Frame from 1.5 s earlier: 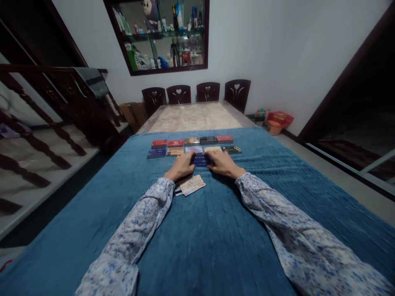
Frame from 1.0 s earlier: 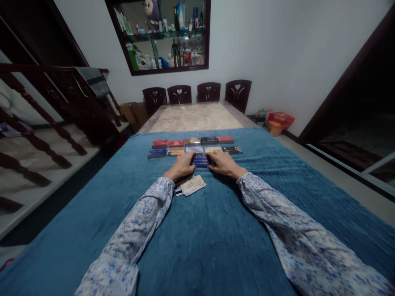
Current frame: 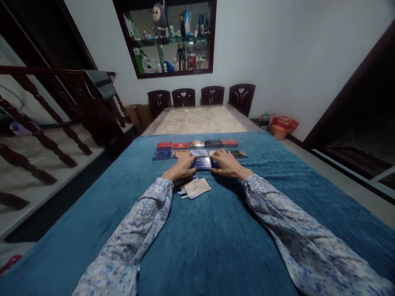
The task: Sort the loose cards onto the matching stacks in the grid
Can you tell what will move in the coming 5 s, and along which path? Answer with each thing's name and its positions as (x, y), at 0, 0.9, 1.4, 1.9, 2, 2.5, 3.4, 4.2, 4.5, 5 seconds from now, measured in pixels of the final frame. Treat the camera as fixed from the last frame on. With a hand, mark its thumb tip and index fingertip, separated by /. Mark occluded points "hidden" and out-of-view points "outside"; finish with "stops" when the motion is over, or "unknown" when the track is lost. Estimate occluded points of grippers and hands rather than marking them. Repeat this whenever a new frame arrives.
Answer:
dark blue card: (202, 163) (172, 158) (163, 154) stops
left hand: (194, 169)/(198, 161) (164, 164)/(168, 157) (155, 160)/(161, 153) (155, 160)/(161, 156) (156, 160)/(161, 156) (155, 160)/(161, 156) (155, 158)/(161, 151) (175, 170)/(180, 166) (184, 176)/(190, 173) (190, 191)/(191, 191)
right hand: (211, 170)/(210, 161) (180, 163)/(180, 156) (170, 159)/(171, 152) (170, 159)/(170, 152) (170, 159)/(170, 153) (169, 159)/(169, 155) (173, 156)/(171, 151) (195, 159)/(194, 162) (202, 167)/(201, 170) (203, 183)/(201, 180)

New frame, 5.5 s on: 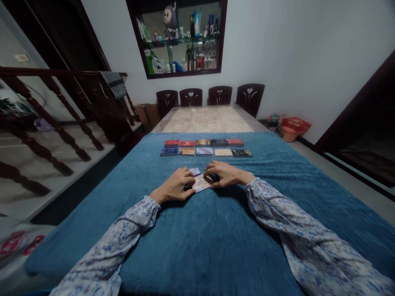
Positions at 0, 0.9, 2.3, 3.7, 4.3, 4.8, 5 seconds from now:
beige card: (201, 183) (201, 177) (198, 166) (201, 164) (210, 160) (218, 153) (220, 151)
left hand: (195, 191)/(195, 188) (193, 180)/(194, 184) (187, 169)/(193, 162) (191, 170)/(194, 158) (202, 167)/(204, 158) (209, 160)/(210, 154) (212, 157)/(212, 153)
right hand: (211, 187)/(205, 180) (209, 178)/(206, 178) (209, 167)/(203, 160) (210, 168)/(205, 158) (221, 164)/(216, 158) (227, 158)/(226, 155) (228, 156)/(226, 153)

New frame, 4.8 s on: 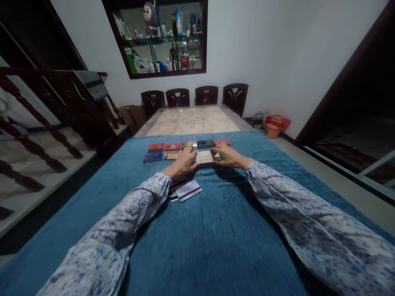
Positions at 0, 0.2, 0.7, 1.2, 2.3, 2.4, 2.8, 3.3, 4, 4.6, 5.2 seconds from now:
left hand: (196, 164)/(197, 157) (199, 161)/(199, 156) (202, 159)/(202, 156) (203, 159)/(201, 158) (202, 159)/(201, 156) (201, 158)/(201, 155) (194, 156)/(197, 156) (181, 169)/(185, 170) (181, 190)/(183, 191) (184, 203)/(185, 193) (182, 201)/(184, 195)
right hand: (214, 161)/(213, 158) (215, 159)/(213, 155) (217, 158)/(216, 154) (217, 158)/(217, 156) (217, 158)/(216, 156) (216, 157)/(214, 153) (213, 154)/(210, 149) (206, 160)/(205, 163) (198, 193)/(193, 184) (198, 195)/(193, 189) (198, 194)/(193, 190)

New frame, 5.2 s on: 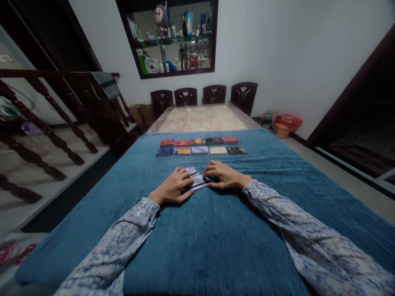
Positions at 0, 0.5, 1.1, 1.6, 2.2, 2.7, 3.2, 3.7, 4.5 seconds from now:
lavender card with magnetic stripe: (199, 182) (196, 179) (196, 173) (196, 172) (194, 171) (194, 171) (196, 170) (197, 163) (199, 150)
left hand: (192, 191)/(194, 186) (189, 181)/(191, 182) (184, 178)/(193, 168) (185, 178)/(192, 167) (186, 179)/(190, 166) (188, 179)/(189, 166) (189, 178)/(191, 167) (191, 170)/(192, 160) (193, 156)/(195, 150)
right hand: (207, 185)/(203, 182) (204, 176)/(202, 178) (205, 171)/(199, 167) (206, 174)/(199, 167) (204, 176)/(198, 164) (204, 176)/(199, 165) (205, 176)/(201, 164) (206, 169)/(203, 160) (208, 156)/(206, 150)

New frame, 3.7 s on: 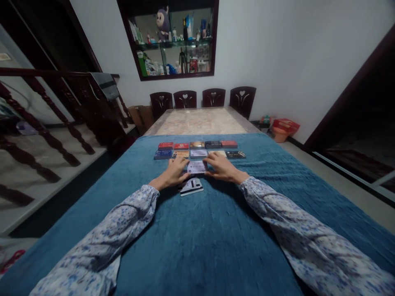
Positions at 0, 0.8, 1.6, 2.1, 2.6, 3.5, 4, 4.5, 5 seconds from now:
lavender card with magnetic stripe: (196, 167) (199, 153) stops
left hand: (189, 174)/(191, 164) (192, 160)/(194, 153) (193, 158)/(193, 155) (192, 158)/(193, 155) (192, 158)/(193, 156) (186, 163)/(190, 156) (178, 174)/(181, 169) (181, 182)/(182, 180) (182, 186)/(182, 181)
right hand: (205, 173)/(202, 164) (207, 160)/(205, 154) (206, 158)/(204, 153) (205, 158)/(204, 154) (205, 158)/(204, 155) (203, 157)/(202, 159) (198, 167)/(197, 166) (194, 178)/(189, 174) (193, 180)/(188, 177)

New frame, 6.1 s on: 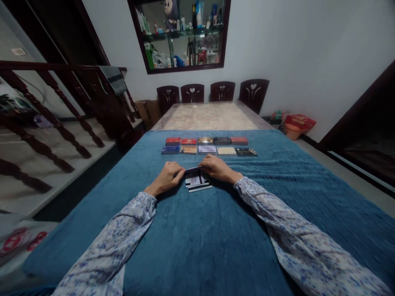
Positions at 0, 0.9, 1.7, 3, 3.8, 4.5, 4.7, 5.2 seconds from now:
lavender card with magnetic stripe: (193, 169) (191, 167) (192, 165) (198, 160) (206, 149) stops
left hand: (184, 171)/(186, 176) (181, 170)/(185, 165) (181, 170)/(186, 160) (189, 167)/(193, 156) (200, 155)/(203, 149) stops
right hand: (201, 168)/(198, 170) (201, 168)/(195, 161) (201, 170)/(195, 159) (206, 166)/(202, 156) (214, 154)/(212, 149) stops

